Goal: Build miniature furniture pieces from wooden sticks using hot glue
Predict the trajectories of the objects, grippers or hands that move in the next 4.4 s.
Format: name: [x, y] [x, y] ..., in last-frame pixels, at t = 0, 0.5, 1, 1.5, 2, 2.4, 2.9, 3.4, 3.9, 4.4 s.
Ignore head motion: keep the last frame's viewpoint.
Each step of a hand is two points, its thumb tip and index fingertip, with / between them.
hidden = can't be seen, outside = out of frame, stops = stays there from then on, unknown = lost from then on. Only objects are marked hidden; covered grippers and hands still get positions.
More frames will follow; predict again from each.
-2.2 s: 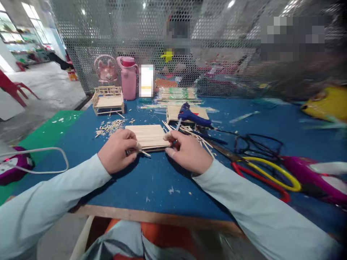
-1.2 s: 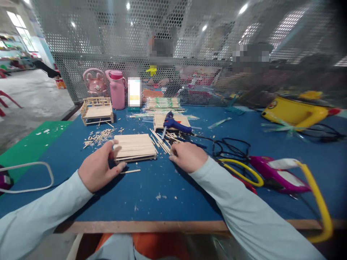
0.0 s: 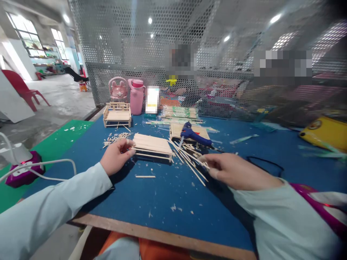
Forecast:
long wooden stick: [193, 157] [159, 158] [157, 159] [156, 158] [154, 157] [154, 157] [155, 157] [155, 157] [156, 157] [181, 152]
left hand: [136, 152]/[135, 147] [134, 162]/[134, 148] [135, 157]/[132, 143] [137, 154]/[131, 145] [137, 154]/[131, 146] [131, 148]/[131, 144] [136, 154]/[133, 143] [135, 155]/[133, 145] [134, 154]/[134, 139] [136, 151]/[130, 143]
right hand: [211, 167]/[199, 164] [180, 161]/[175, 165] [180, 160]/[176, 164] [178, 159]/[176, 163] [173, 159]/[172, 163] [173, 158]/[172, 161] [173, 159]/[171, 161] [174, 157]/[171, 159] [174, 156]/[171, 158] [177, 151]/[177, 154]

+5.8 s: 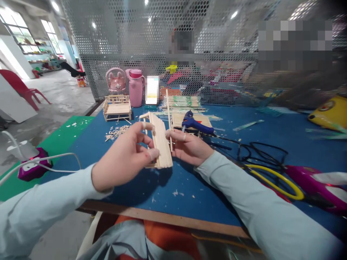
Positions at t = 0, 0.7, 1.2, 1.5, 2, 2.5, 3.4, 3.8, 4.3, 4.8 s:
flat wooden stick platform: [158, 140] [186, 158] [168, 172] [164, 174] [163, 174] [163, 174] [165, 161] [165, 156] [162, 151] [162, 152]
long wooden stick: [169, 121] [190, 136] [167, 119] [182, 123] [189, 136] [167, 139] [169, 144] [174, 139] [170, 141] [170, 140]
left hand: [158, 150]/[155, 130] [144, 151]/[142, 154] [151, 144]/[150, 140] [153, 154]/[146, 152] [151, 145]/[151, 148] [144, 137]/[143, 143] [148, 151]/[146, 150] [149, 146]/[148, 138] [148, 144]/[146, 133] [148, 144]/[147, 137]
right hand: [167, 132]/[167, 134] [186, 138]/[187, 138] [166, 137]/[164, 139] [170, 137]/[170, 139] [166, 140]/[168, 140] [190, 141]/[185, 132] [188, 147]/[186, 148] [198, 145]/[192, 144] [203, 156]/[193, 149] [202, 155]/[193, 149]

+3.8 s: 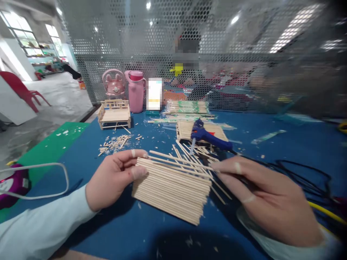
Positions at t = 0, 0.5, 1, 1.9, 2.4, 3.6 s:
flat wooden stick platform: [171, 189] [167, 184] [167, 186] [167, 186] [169, 187] [160, 197]
long wooden stick: [183, 161] [177, 163] [177, 162] [176, 161] [175, 162] [169, 170]
left hand: [149, 170]/[148, 157] [149, 168]/[146, 151] [149, 168]/[146, 158] [147, 168]/[147, 153] [141, 162]/[145, 161] [141, 168]/[144, 171]
right hand: [216, 172]/[208, 171] [222, 187]/[208, 175] [220, 184]/[208, 175] [219, 187]/[201, 174] [210, 173]/[208, 177] [202, 186]/[188, 163]

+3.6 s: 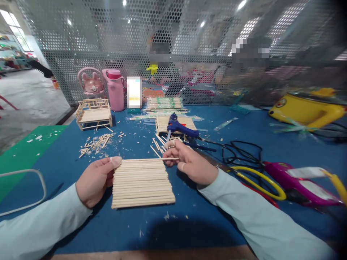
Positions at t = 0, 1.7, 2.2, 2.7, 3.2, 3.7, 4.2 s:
flat wooden stick platform: [143, 183] [142, 182] [141, 183] [135, 180] [140, 167] [141, 166] [133, 169]
long wooden stick: [150, 160] [156, 152] [157, 156] [159, 156] [149, 150] [148, 147] [149, 146]
left hand: [125, 161]/[128, 163] [105, 147]/[122, 153] [109, 150]/[122, 157] [122, 150]/[126, 156] [119, 152]/[122, 151] [118, 152]/[120, 150] [114, 147]/[124, 149]
right hand: [178, 168]/[166, 151] [178, 152]/[189, 157] [178, 159]/[187, 166] [185, 155]/[191, 157] [175, 152]/[174, 154] [173, 148]/[173, 151] [171, 147]/[173, 152]

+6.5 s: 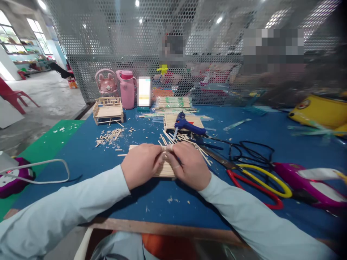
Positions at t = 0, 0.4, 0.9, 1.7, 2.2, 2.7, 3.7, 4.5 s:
long wooden stick: [164, 148] [159, 152] [156, 145] [166, 147] [176, 155] [152, 125] [156, 130] [155, 137]
blue-handled cutting pliers: [207, 146] [199, 147] [192, 149] [163, 111] [183, 119] [174, 140] [168, 144] [166, 145]
left hand: [164, 155]/[160, 160] [156, 155]/[155, 158] [153, 149]/[156, 149] [159, 148]/[163, 152] [170, 158]/[169, 170] [148, 132]/[147, 147] [151, 138]/[149, 153] [154, 144]/[150, 154]
right hand: [168, 154]/[167, 157] [186, 147]/[184, 138] [197, 156]/[201, 160] [177, 121]/[184, 129] [185, 171]/[156, 128] [187, 153]/[168, 132] [184, 157]/[163, 139] [176, 154]/[162, 142]

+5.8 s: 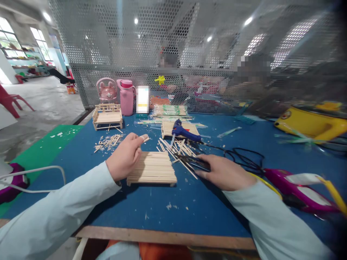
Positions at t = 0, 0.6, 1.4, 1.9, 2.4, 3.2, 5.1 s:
long wooden stick: [146, 139] [155, 151] [155, 145] [149, 140] [150, 147] [150, 150] hidden
large scissors with red and yellow handles: [268, 186] [268, 186] [215, 164] [179, 149] [175, 163] [174, 163] [240, 191]
left hand: [139, 145]/[150, 140] [151, 153]/[159, 148] [150, 150]/[156, 145] [145, 145]/[150, 141] [148, 151]/[154, 147] [149, 153]/[156, 149] [153, 167]/[167, 155]
right hand: [197, 167]/[194, 159] [201, 179]/[198, 173] unknown

